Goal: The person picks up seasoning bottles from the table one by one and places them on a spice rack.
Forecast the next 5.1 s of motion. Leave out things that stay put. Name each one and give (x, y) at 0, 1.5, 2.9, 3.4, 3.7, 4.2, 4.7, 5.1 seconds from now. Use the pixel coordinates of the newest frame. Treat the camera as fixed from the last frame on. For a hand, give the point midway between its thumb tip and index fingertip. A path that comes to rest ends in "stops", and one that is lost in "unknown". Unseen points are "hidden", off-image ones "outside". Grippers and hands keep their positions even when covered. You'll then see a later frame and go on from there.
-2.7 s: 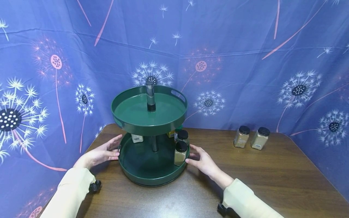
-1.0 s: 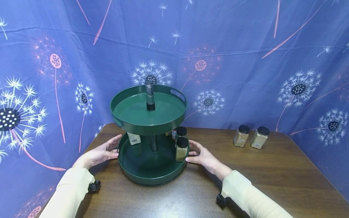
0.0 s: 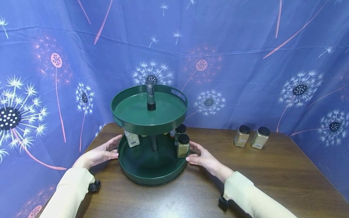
right hand: (191, 151) (192, 149) (195, 142) (205, 140) (215, 135) (233, 126) (248, 123) (249, 124)

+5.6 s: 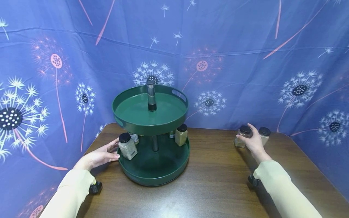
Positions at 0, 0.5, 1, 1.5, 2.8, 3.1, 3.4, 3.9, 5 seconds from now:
black-lidded jar of brown seasoning: (242, 137) (242, 137) (242, 137) (242, 136) (241, 130) (237, 129) (232, 127) (221, 126) (195, 134)
right hand: (249, 130) (248, 134) (248, 134) (248, 134) (247, 125) (242, 124) (236, 122) (224, 122) (198, 130)

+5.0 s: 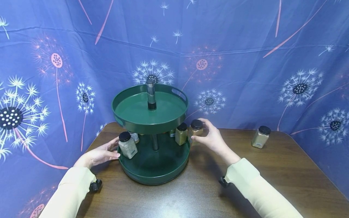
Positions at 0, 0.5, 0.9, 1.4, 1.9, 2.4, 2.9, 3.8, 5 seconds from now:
black-lidded jar of brown seasoning: (195, 133) (184, 138) (181, 142) (181, 145) stops
right hand: (198, 129) (187, 135) (183, 139) (182, 142) (183, 143) (189, 139) (208, 128) (239, 118) (275, 123)

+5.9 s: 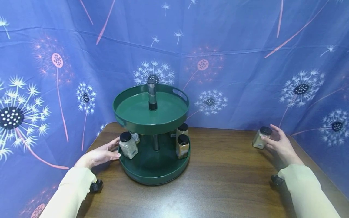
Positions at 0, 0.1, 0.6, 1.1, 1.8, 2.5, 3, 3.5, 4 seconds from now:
black-lidded jar of pale seasoning: (262, 137) (262, 137) (262, 137) (262, 137) (262, 137) (261, 133) (259, 129) (255, 123) (246, 119)
right hand: (272, 132) (272, 132) (270, 132) (270, 133) (270, 134) (268, 129) (266, 123) (263, 117) (254, 113)

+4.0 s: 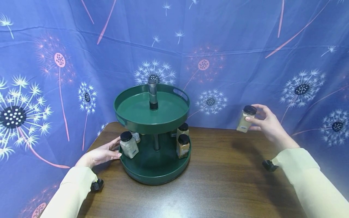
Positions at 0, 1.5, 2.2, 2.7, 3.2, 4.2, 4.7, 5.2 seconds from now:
black-lidded jar of pale seasoning: (246, 119) (213, 127) (199, 131) (190, 138) (181, 144) (175, 156) stops
right hand: (254, 113) (221, 120) (204, 122) (194, 129) (184, 136) (177, 151) (177, 154) (179, 155)

